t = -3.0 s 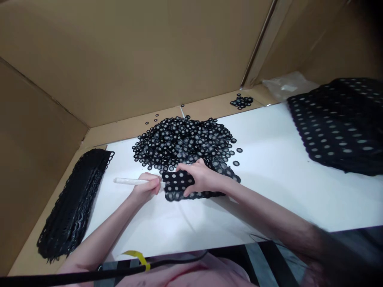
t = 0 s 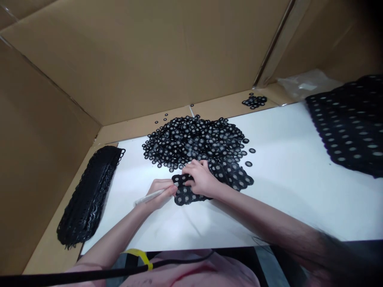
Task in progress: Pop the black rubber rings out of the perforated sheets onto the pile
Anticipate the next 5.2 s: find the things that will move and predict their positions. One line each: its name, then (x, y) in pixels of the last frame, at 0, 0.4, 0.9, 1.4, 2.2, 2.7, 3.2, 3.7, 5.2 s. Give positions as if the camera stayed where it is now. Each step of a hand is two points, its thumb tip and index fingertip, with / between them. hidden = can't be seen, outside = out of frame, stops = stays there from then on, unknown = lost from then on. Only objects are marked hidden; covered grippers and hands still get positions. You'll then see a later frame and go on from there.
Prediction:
white pen-shaped tool: (152, 196) (155, 196) (154, 199) (153, 200) (153, 199) (154, 208) (150, 204) (151, 200) (140, 184)
left hand: (175, 186)/(173, 199) (178, 186)/(170, 198) (178, 188)/(176, 199) (177, 192)/(172, 203) (178, 193)/(171, 206) (179, 194)/(179, 202) (177, 197)/(172, 207) (175, 194)/(173, 206) (159, 180)/(156, 195)
right hand: (188, 183)/(186, 180) (189, 182)/(187, 180) (186, 191)/(185, 179) (185, 191)/(182, 178) (186, 191)/(183, 181) (185, 197)/(182, 178) (186, 193)/(179, 178) (186, 194)/(178, 178) (179, 194)/(177, 175)

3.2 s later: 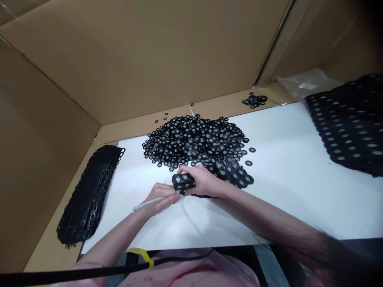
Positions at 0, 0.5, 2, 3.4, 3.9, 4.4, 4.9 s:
white pen-shaped tool: (151, 203) (152, 199) (140, 183) (142, 189) (143, 190) (139, 187) (142, 201)
left hand: (177, 196)/(172, 206) (176, 193)/(173, 205) (160, 179)/(157, 194) (163, 182)/(160, 195) (165, 182)/(158, 196) (161, 181)/(156, 195) (164, 191)/(160, 204)
right hand: (186, 193)/(179, 177) (186, 193)/(178, 177) (179, 193)/(177, 174) (173, 179)/(176, 181) (177, 180)/(176, 183) (175, 180)/(175, 180) (175, 188)/(178, 185)

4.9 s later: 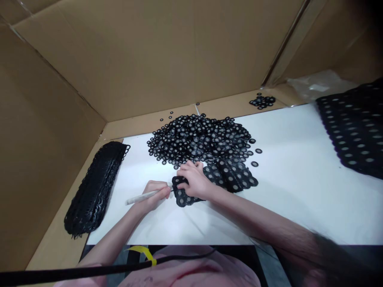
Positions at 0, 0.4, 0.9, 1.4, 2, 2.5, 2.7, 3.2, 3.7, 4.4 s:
right hand: (180, 185)/(183, 182) (182, 185)/(183, 184) (178, 188)/(181, 182) (178, 192)/(187, 185) (179, 192)/(186, 186) (179, 192)/(187, 187) stops

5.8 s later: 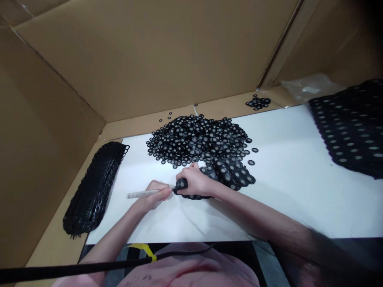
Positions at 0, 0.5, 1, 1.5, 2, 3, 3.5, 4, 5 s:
white pen-shaped tool: (148, 193) (152, 195) (152, 193) (137, 184) (139, 174) (139, 181) stops
black perforated rubber sheet: (214, 178) (215, 178) (216, 179) (215, 184) (202, 185) (186, 160) (191, 163) (206, 204) (202, 202)
left hand: (171, 187)/(161, 201) (175, 192)/(168, 204) (174, 194)/(167, 207) (154, 177)/(158, 187) (137, 166)/(143, 159) (174, 122)/(176, 110) (177, 151)/(182, 140) (208, 240)/(217, 234) (198, 170)/(196, 155)
right hand: (178, 191)/(185, 188) (179, 192)/(186, 187) (178, 194)/(185, 189) (176, 195)/(182, 184) (175, 185)/(176, 176) (216, 177)/(194, 164) (206, 168)/(204, 172) (218, 154)/(191, 165) (203, 183)/(210, 184)

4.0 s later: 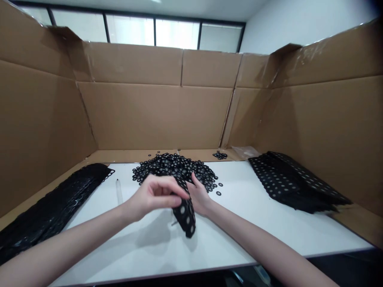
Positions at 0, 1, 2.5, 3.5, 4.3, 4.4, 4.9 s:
black perforated rubber sheet: (182, 203) (179, 219) (179, 222) stops
left hand: (181, 202)/(187, 198) (178, 185)/(177, 174) (180, 189)/(174, 170) (184, 206)/(187, 195) (185, 203)/(184, 200) (185, 203)/(187, 199) (185, 203)/(190, 199)
right hand: (192, 172)/(173, 181) (180, 198)/(186, 202) (186, 185)/(182, 179) (181, 193)/(181, 190) (185, 189)/(193, 199) stops

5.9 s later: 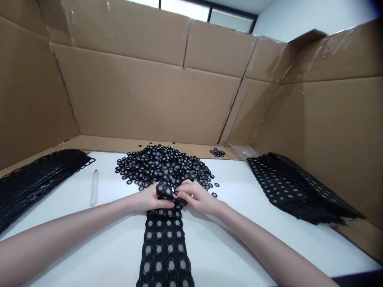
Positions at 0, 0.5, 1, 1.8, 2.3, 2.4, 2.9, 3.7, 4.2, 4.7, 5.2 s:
left hand: (174, 206)/(181, 202) (175, 207)/(182, 205) (174, 205)/(183, 194) (170, 199)/(176, 190) (172, 193)/(173, 185) (172, 191)/(174, 182) (170, 186)/(166, 192) (174, 194)/(166, 201) (174, 194)/(155, 197) (174, 195)/(160, 201) (173, 193)/(160, 198)
right hand: (178, 192)/(179, 203) (177, 191)/(182, 205) (181, 181)/(183, 193) (199, 154)/(195, 165) (185, 151)/(180, 148) (181, 155)/(172, 156) (169, 176)/(163, 173) (163, 183)/(166, 188) (163, 180)/(168, 190) (166, 175)/(173, 187) (170, 178)/(169, 185)

